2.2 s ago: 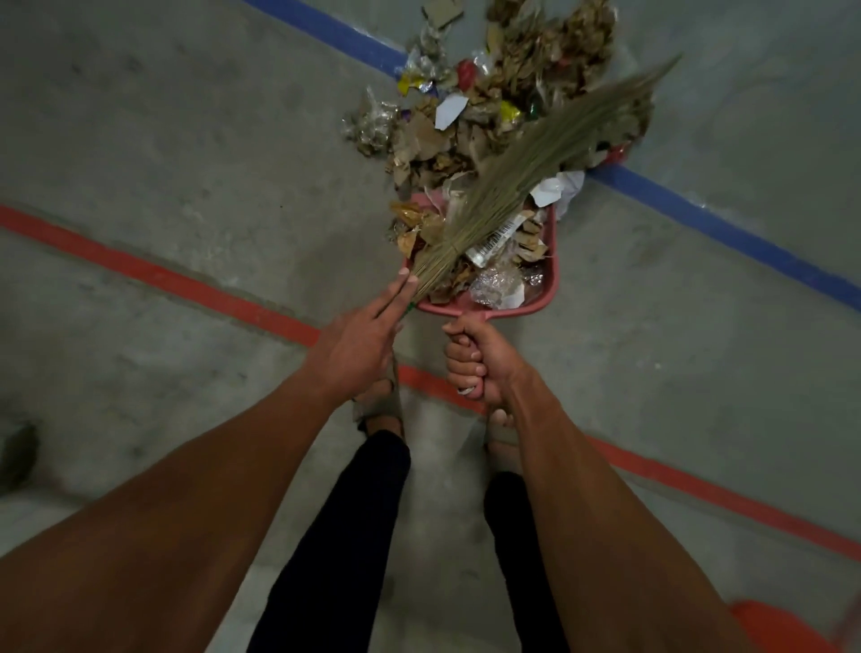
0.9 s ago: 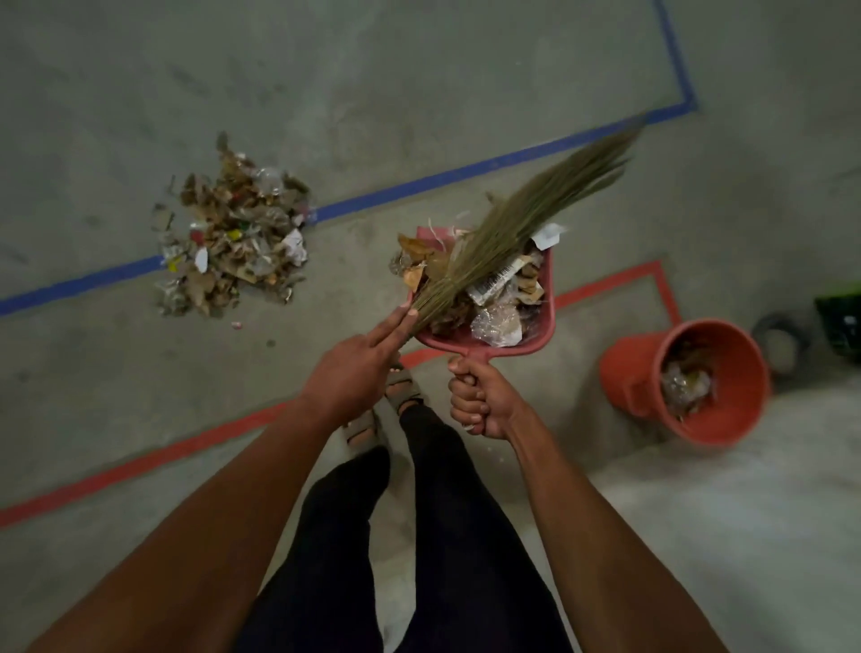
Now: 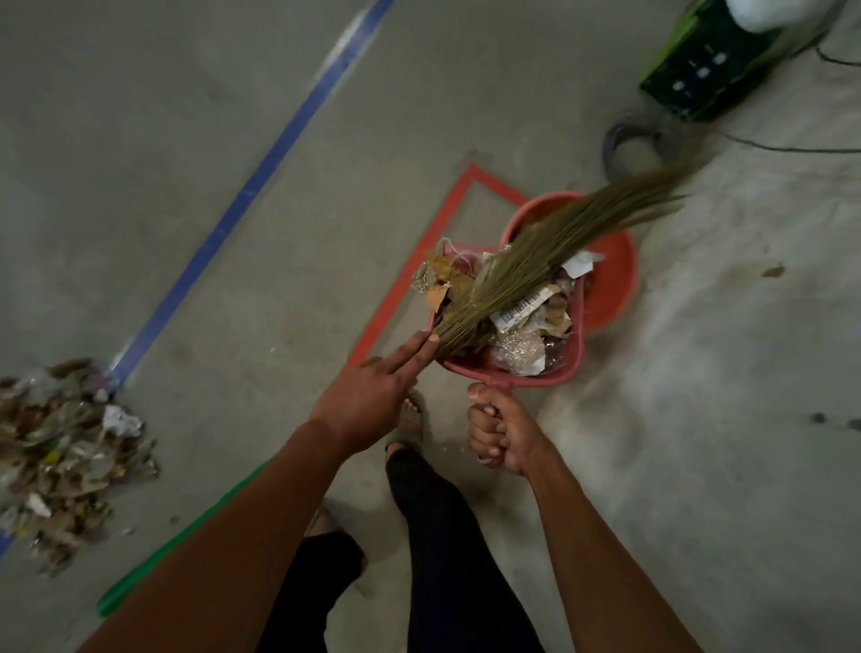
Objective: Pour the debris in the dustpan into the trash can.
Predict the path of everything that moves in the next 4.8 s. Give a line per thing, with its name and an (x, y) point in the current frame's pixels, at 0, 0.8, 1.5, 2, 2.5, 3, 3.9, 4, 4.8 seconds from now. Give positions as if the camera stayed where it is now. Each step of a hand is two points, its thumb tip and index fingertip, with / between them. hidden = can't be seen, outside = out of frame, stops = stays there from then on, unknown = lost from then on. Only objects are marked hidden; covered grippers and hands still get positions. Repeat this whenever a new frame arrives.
grass broom with green handle: (468, 316) (578, 250) (564, 221) (547, 211) (506, 217) (491, 226) (503, 240) (504, 239) (452, 261)
pink plastic dustpan: (514, 326) (608, 270) (609, 269) (631, 267) (573, 267) (564, 274) hidden hidden (569, 283)
left hand: (409, 383)/(437, 335) (516, 279)/(554, 252) (517, 239)/(543, 216) (505, 245)/(521, 214) (484, 251)/(487, 222) (473, 261)/(475, 235) (486, 274)/(488, 248) (486, 274)/(488, 248) (438, 305)/(433, 277)
right hand: (468, 401)/(492, 410) (559, 297)/(574, 313) (561, 284)/(578, 285) (582, 288)/(597, 291) (556, 269)/(569, 280) (547, 275)/(563, 283) unknown

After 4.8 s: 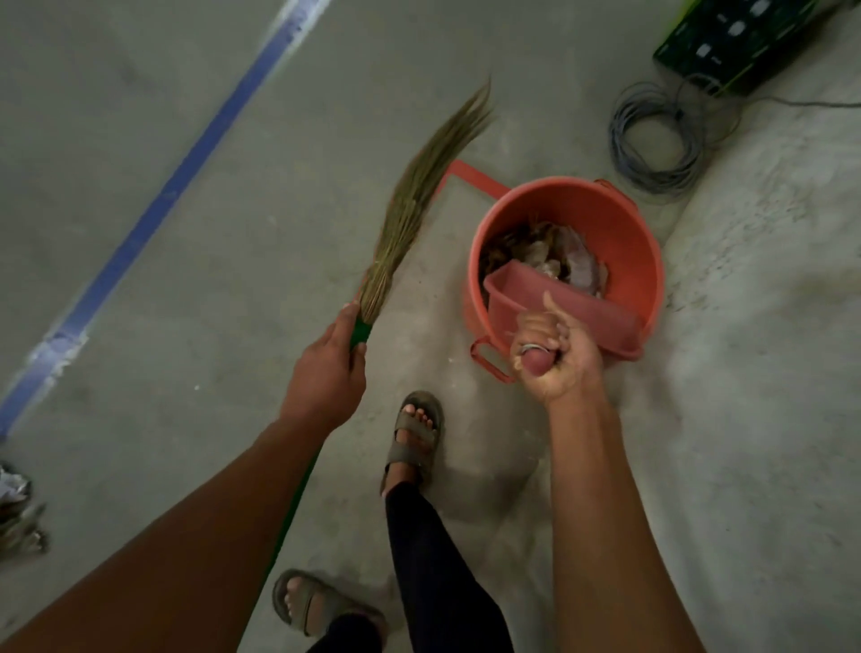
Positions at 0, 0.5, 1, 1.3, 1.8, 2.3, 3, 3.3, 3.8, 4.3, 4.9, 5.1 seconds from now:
grass broom with green handle: (382, 276) (107, 422) outside outside outside outside outside outside outside outside outside outside
pink plastic dustpan: (562, 310) (197, 371) outside outside outside outside outside outside outside outside outside outside
pile of paper and plastic debris: (16, 512) (16, 512) (16, 512) (16, 512) (16, 512) (16, 512) outside outside outside outside outside outside
left hand: (361, 344)/(354, 300) (108, 514)/(92, 460) outside outside outside outside outside outside outside outside outside outside
right hand: (535, 299)/(556, 329) (185, 393)/(178, 442) outside outside outside outside outside outside outside outside outside outside

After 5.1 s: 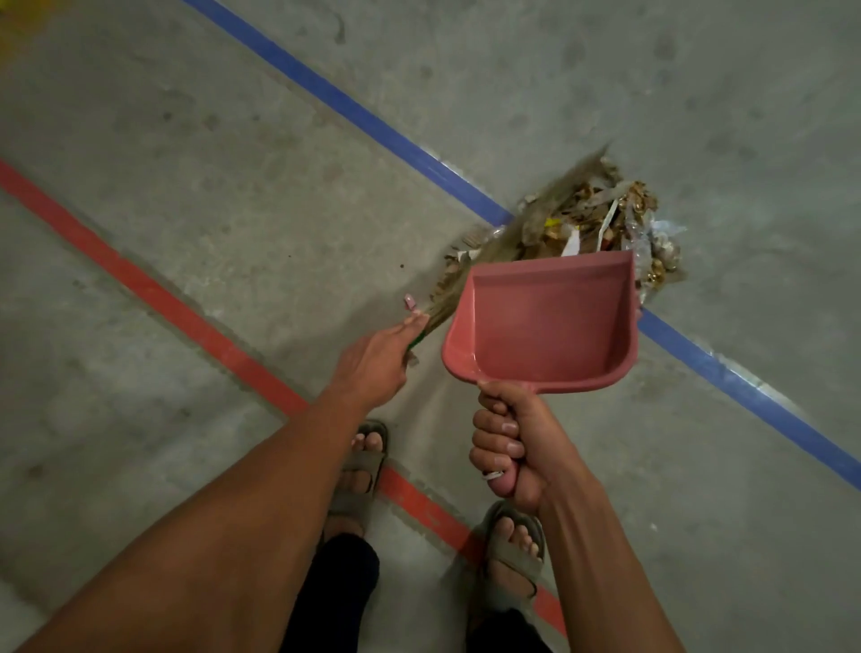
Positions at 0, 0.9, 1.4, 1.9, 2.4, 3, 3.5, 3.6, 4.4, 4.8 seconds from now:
grass broom with green handle: (444, 307) (429, 340) (434, 300) (479, 273) (503, 277) (488, 309) (490, 314) (488, 324) (549, 408) outside
pink plastic dustpan: (546, 324) (554, 396) (519, 427) (487, 394) (507, 350) (511, 357) (512, 357) (514, 357) (602, 442) outside
pile of paper and plastic debris: (572, 232) (586, 263) (586, 263) (574, 275) (567, 270) (562, 278) (561, 277) (560, 273) (570, 259) (570, 259)
left hand: (402, 356)/(426, 309) (410, 399)/(404, 355) (400, 363)/(396, 316) (448, 308)/(453, 270) (464, 305)/(481, 271) (440, 334)/(462, 303) (445, 336)/(465, 306) (439, 351)/(461, 321) (429, 455)/(506, 402) outside
right hand: (480, 387)/(503, 407) (484, 451)/(507, 475) (458, 469)/(478, 495) (444, 425)/(455, 452) (473, 366)/(475, 391) (467, 385)/(482, 402) (468, 386)/(484, 404) (469, 385)/(486, 403) (524, 532)/(572, 564) outside

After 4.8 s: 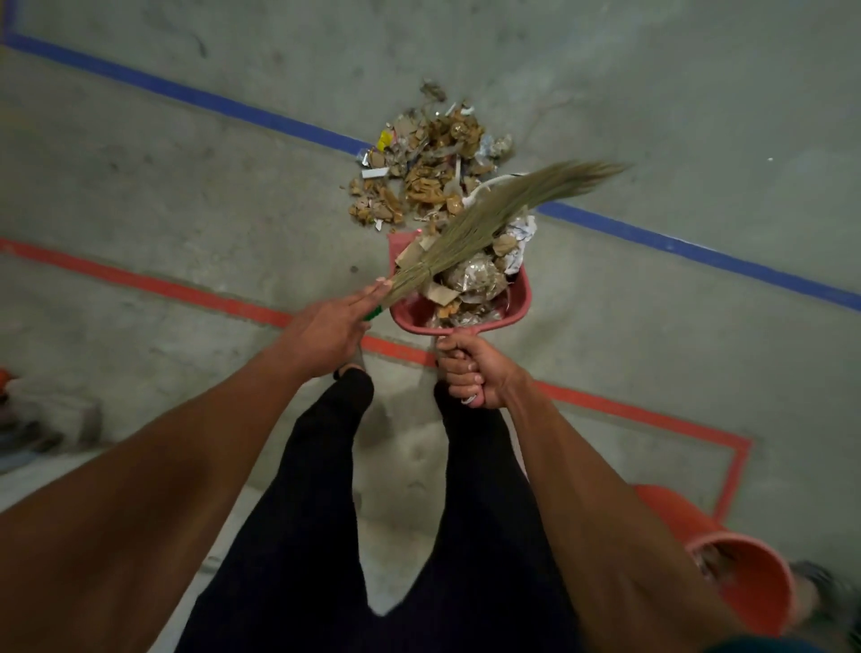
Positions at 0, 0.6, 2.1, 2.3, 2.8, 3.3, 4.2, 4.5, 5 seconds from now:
grass broom with green handle: (417, 276) (593, 343) outside outside outside (813, 635) (804, 641) (814, 639) (794, 579)
pink plastic dustpan: (461, 285) (649, 398) outside outside outside (767, 650) outside outside (741, 640)
left hand: (368, 326)/(393, 280) (472, 379)/(544, 334) outside outside (788, 623)/(815, 649) (792, 589)/(820, 621) (774, 611)/(808, 624) (784, 619)/(815, 620) (767, 567)/(792, 564)
right hand: (437, 350)/(468, 354) (563, 470)/(612, 521) outside outside outside (759, 634)/(752, 644) outside outside (727, 608)/(727, 630)

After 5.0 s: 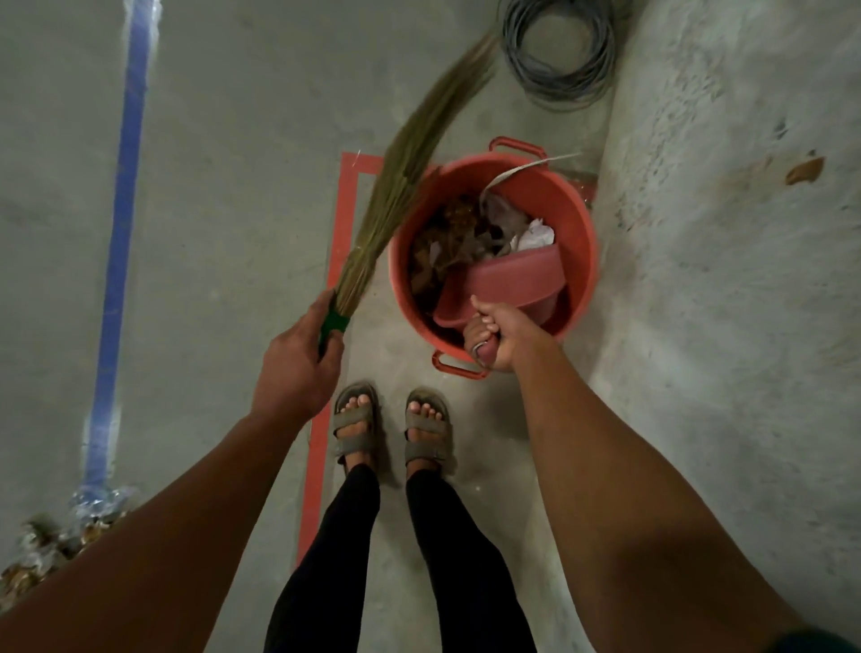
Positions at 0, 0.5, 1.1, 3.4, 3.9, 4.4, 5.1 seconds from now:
grass broom with green handle: (357, 276) (340, 273) (338, 278) hidden hidden (362, 275) (347, 323)
pink plastic dustpan: (503, 287) (530, 227) (538, 267) hidden hidden (481, 304) (482, 313)
left hand: (337, 331)/(330, 285) (320, 328)/(312, 285) (316, 333)/(310, 290) unknown
right hand: (467, 303)/(486, 319) (481, 263)/(494, 292) (467, 288)/(477, 306) unknown

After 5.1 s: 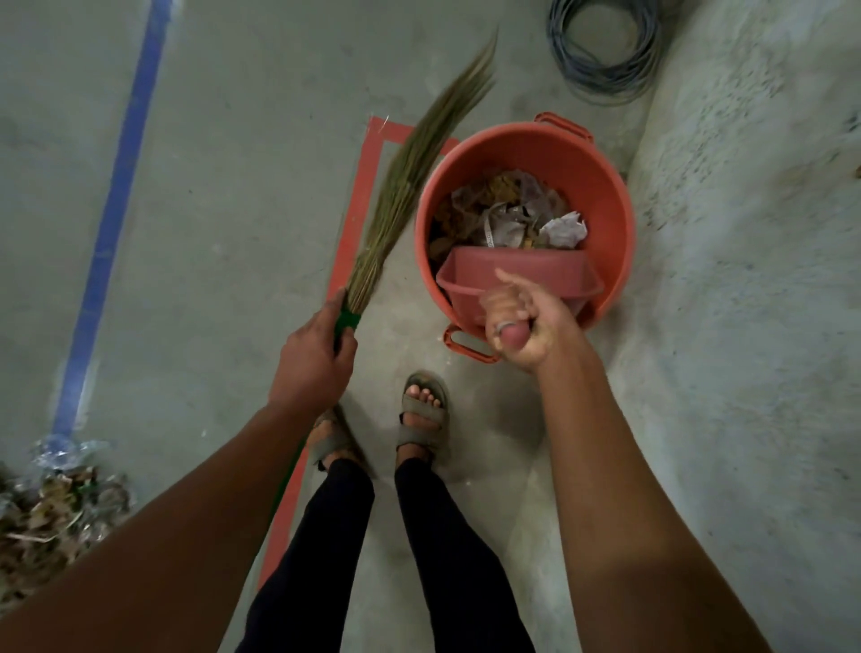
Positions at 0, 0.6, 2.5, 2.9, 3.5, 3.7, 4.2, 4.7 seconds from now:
grass broom with green handle: (366, 275) (281, 362) hidden hidden (93, 529) (60, 563) (70, 623) outside
pink plastic dustpan: (518, 277) (339, 332) outside outside outside outside outside outside
pile of paper and plastic debris: (54, 518) (54, 518) (54, 518) (54, 518) (54, 518) (54, 518) (64, 533) (55, 541)
left hand: (350, 329)/(343, 286) (276, 402)/(274, 377) unknown
right hand: (492, 274)/(521, 293) (313, 384)/(331, 403) outside outside outside outside (27, 647)/(25, 649) outside

